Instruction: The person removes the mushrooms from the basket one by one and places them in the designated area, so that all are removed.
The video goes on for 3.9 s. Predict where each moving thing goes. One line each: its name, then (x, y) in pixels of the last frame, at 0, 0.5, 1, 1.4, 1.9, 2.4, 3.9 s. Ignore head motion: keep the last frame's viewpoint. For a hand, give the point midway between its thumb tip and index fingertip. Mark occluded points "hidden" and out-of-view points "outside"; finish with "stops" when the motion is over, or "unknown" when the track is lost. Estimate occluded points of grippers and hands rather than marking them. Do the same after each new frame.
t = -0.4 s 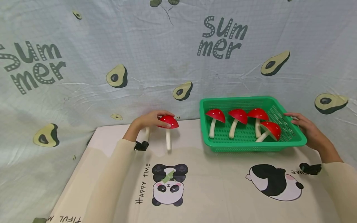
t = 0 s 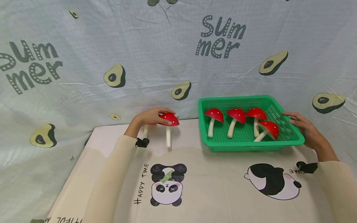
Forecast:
left hand: (170, 119) (170, 118) (169, 119) (168, 120) (168, 122) (165, 122) (189, 112)

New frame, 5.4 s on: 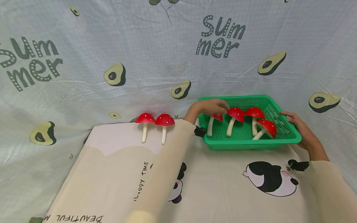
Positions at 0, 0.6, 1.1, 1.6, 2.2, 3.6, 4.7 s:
red-capped toy mushroom: (265, 130) (265, 130) (265, 130) (265, 130) (267, 129) (253, 124) (238, 112)
left hand: (225, 112) (236, 110) (254, 118) (262, 119) (268, 125) (260, 122) (245, 111)

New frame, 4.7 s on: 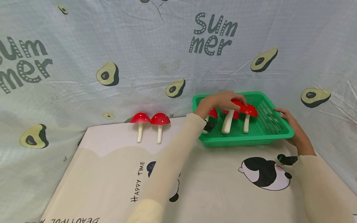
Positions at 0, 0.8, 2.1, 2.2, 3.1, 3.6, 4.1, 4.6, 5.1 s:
red-capped toy mushroom: (233, 110) (218, 106) (191, 111) (188, 113) (179, 117) (175, 121) (176, 120) (179, 119) (181, 120)
left hand: (239, 108) (224, 100) (193, 105) (191, 106) (181, 112) (178, 115) (178, 115) (182, 114) (183, 114)

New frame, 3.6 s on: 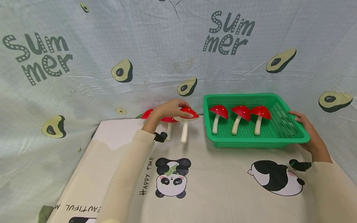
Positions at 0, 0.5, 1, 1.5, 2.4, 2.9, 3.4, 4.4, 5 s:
red-capped toy mushroom: (186, 119) (187, 118) (190, 118) (191, 118) (192, 119) (192, 122) (192, 124) stops
left hand: (189, 114) (189, 113) (192, 113) (193, 113) (193, 114) (193, 117) (193, 119) (195, 121) (195, 121)

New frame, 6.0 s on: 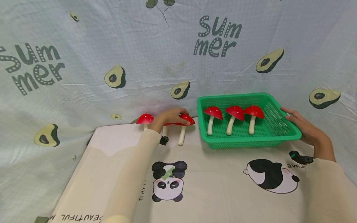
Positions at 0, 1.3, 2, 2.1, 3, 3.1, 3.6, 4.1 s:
left hand: (186, 120) (213, 99) (219, 110) (219, 111) (217, 113) (217, 112) (218, 112) (220, 116)

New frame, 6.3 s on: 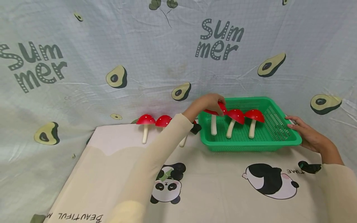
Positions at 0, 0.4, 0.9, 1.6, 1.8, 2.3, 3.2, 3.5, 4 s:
red-capped toy mushroom: (214, 114) (214, 113) (208, 113) (203, 114) (201, 115) (196, 117) (185, 122) (181, 124) (173, 127)
left hand: (222, 110) (220, 107) (214, 106) (204, 107) (203, 106) (197, 108) (184, 114) (180, 119) (172, 124)

